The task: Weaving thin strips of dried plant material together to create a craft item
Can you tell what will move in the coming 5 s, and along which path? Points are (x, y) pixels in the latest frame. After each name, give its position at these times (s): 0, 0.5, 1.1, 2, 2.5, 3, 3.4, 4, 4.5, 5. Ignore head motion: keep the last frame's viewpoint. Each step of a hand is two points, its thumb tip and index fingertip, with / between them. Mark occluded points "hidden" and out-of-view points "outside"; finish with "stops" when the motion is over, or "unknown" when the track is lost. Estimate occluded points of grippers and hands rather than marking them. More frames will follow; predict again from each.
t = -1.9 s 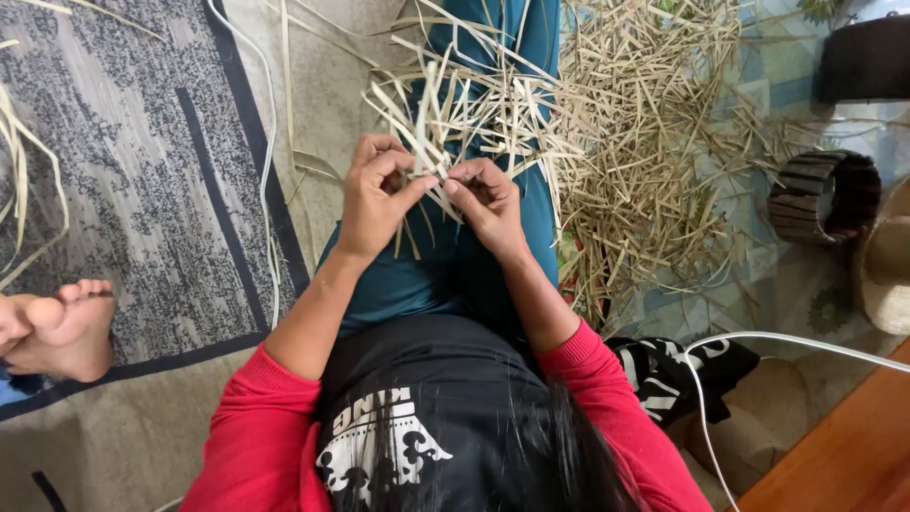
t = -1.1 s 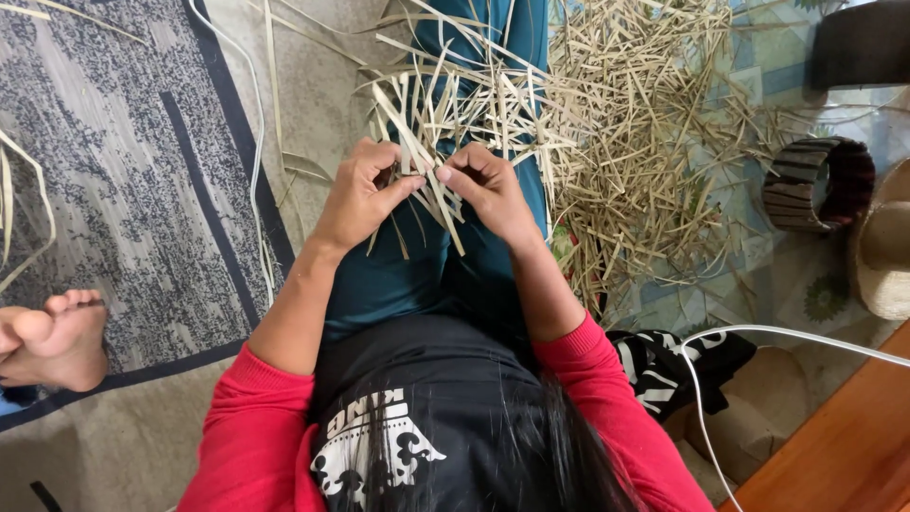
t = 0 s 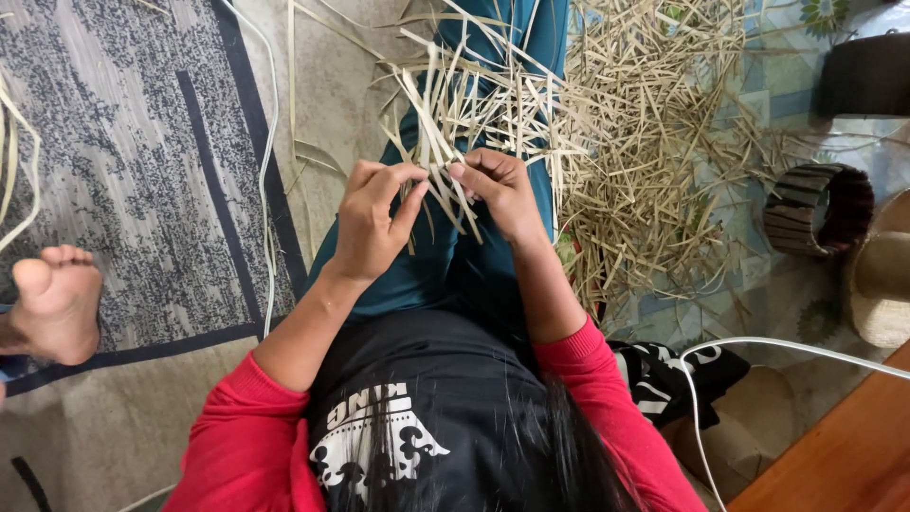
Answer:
left hand: (426, 182)/(428, 169) (437, 186)/(429, 186) (425, 185)/(423, 189) (435, 192)/(429, 192) (440, 182)/(426, 198) (449, 195)/(430, 191) (435, 157)/(429, 142) (442, 162)/(427, 171) (441, 176)/(429, 175) (442, 172)/(437, 171)
right hand: (455, 168)/(457, 178) (452, 169)/(454, 178) (448, 170)/(449, 182) (449, 174)/(453, 152) (451, 172)/(445, 171) (437, 176)/(447, 174) (435, 179)/(450, 170) (446, 175)/(459, 169) stops

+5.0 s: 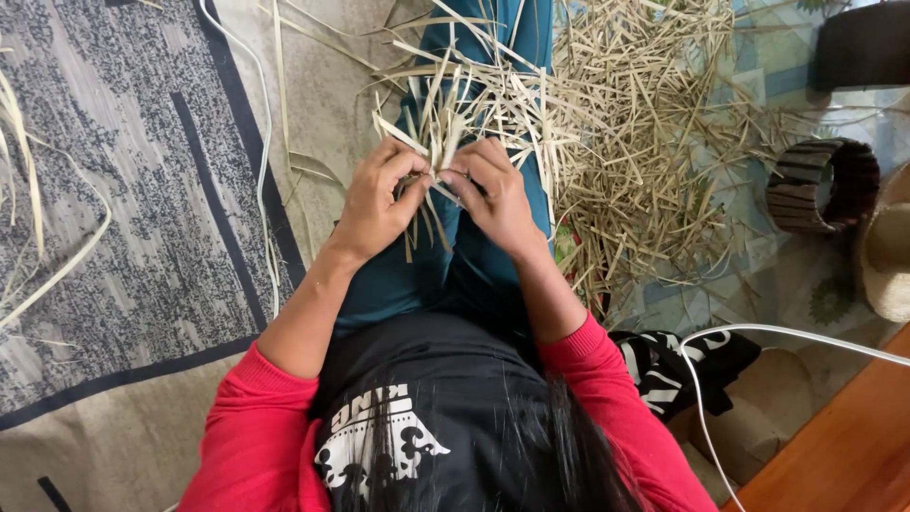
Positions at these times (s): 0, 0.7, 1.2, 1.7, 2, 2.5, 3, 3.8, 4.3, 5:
left hand: (432, 178)/(426, 177) (428, 180)/(427, 180) (440, 189)/(427, 181) (436, 176)/(432, 178) (434, 177)/(427, 175) (436, 179)/(425, 181) (446, 182)/(412, 166) (431, 161)/(420, 169) (437, 174)/(432, 179) (437, 186)/(434, 188)
right hand: (438, 175)/(447, 171) (432, 197)/(429, 192) (439, 170)/(448, 163) (447, 159)/(451, 157) (441, 199)/(436, 193) (446, 183)/(446, 175) (444, 173)/(435, 163) (438, 172)/(432, 166) (443, 169)/(452, 174) (463, 190)/(454, 193)

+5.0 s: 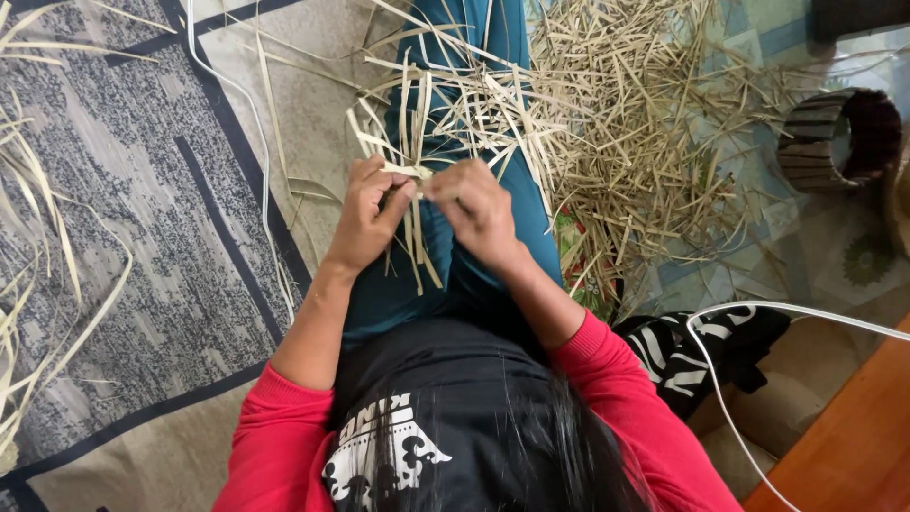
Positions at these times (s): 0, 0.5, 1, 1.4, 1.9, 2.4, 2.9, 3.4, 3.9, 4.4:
small woven straw piece with loose strip ends: (418, 179) (416, 179) (413, 181) (415, 181) (408, 187) (411, 187) (404, 191) (407, 184) (408, 181) (422, 172)
left hand: (414, 189)/(412, 191) (415, 190)/(407, 196) (427, 211)/(408, 200) (418, 191)/(413, 194) (397, 173)/(396, 200) (402, 175)/(404, 187) (386, 170)/(397, 188) (382, 158)/(400, 152) (383, 155)/(396, 147) (420, 134)/(414, 137)
right hand: (434, 190)/(427, 195) (431, 200)/(440, 182) (409, 208)/(411, 207) (432, 172)/(427, 166) (420, 183)/(425, 183) (424, 165)/(415, 157) (408, 178)/(415, 174) (421, 174)/(427, 167) (412, 209)/(408, 196) (426, 191)/(421, 187)

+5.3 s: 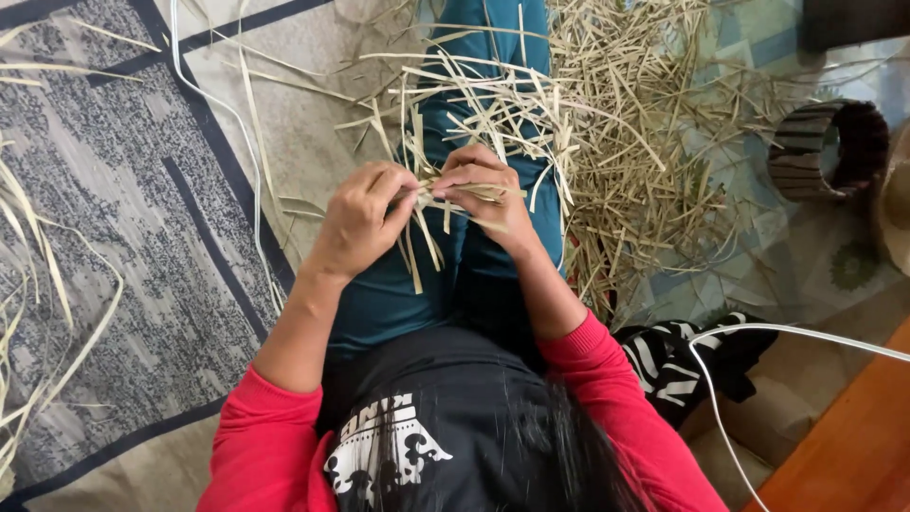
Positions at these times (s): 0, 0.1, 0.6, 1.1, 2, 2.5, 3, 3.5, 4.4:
right hand: (434, 188)/(433, 182) (433, 191)/(436, 185) (431, 192)/(432, 188) (433, 192)/(433, 186) (428, 198)/(429, 195) (425, 202)/(426, 198) (445, 203)/(428, 210) (423, 188)/(424, 199) (421, 205)/(422, 201)

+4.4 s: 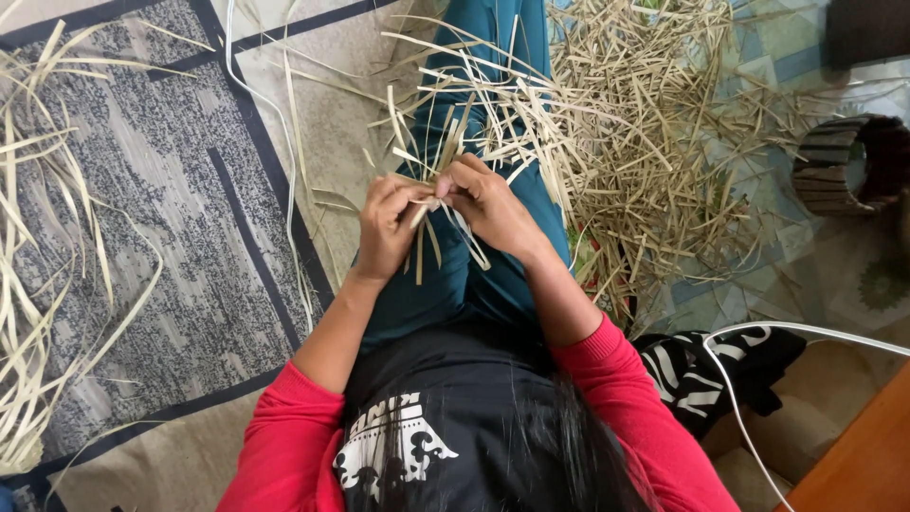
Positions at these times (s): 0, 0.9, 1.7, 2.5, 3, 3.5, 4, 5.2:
small woven straw piece with loose strip ends: (432, 198) (425, 194) (428, 183) (438, 187) (441, 193) (443, 193) (447, 185) (431, 196)
left hand: (434, 195)/(434, 190) (415, 205)/(418, 199) (413, 179)/(419, 187) (425, 198)/(430, 194) (434, 198)/(437, 199) (439, 192)/(444, 203) (442, 192)/(449, 196) (395, 167)/(426, 195)
right hand: (439, 201)/(440, 197) (429, 196)/(433, 191) (418, 197)/(405, 197) (437, 204)/(443, 207) (448, 208)/(446, 182) (442, 200)/(445, 195) (454, 190)/(448, 184) (440, 192)/(434, 186)

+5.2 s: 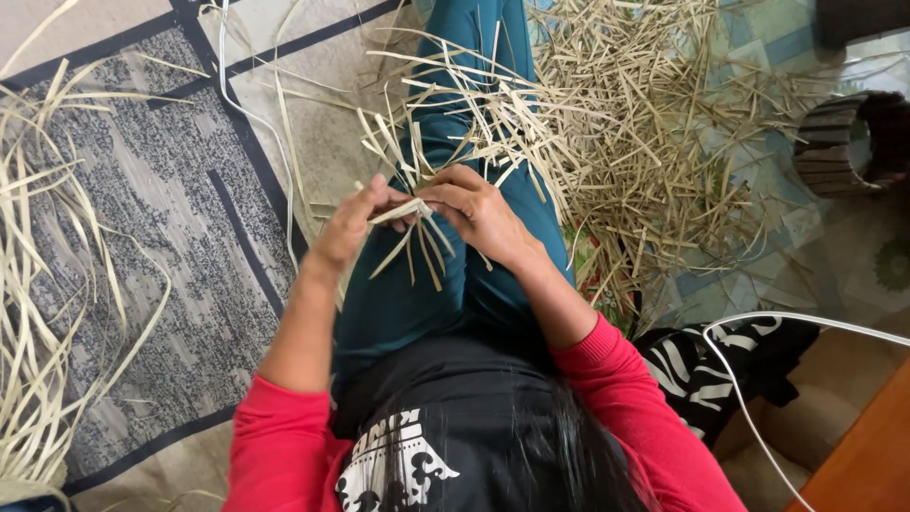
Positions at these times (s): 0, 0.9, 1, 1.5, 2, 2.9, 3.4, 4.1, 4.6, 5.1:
left hand: (382, 178)/(417, 203) (422, 208)/(421, 206) (426, 209)/(426, 212) (422, 205)/(421, 211) (425, 208)/(425, 212) (423, 198)/(422, 197) (430, 203)/(424, 205) (431, 203)/(431, 203) (424, 194)/(423, 208) (406, 199)/(400, 217)

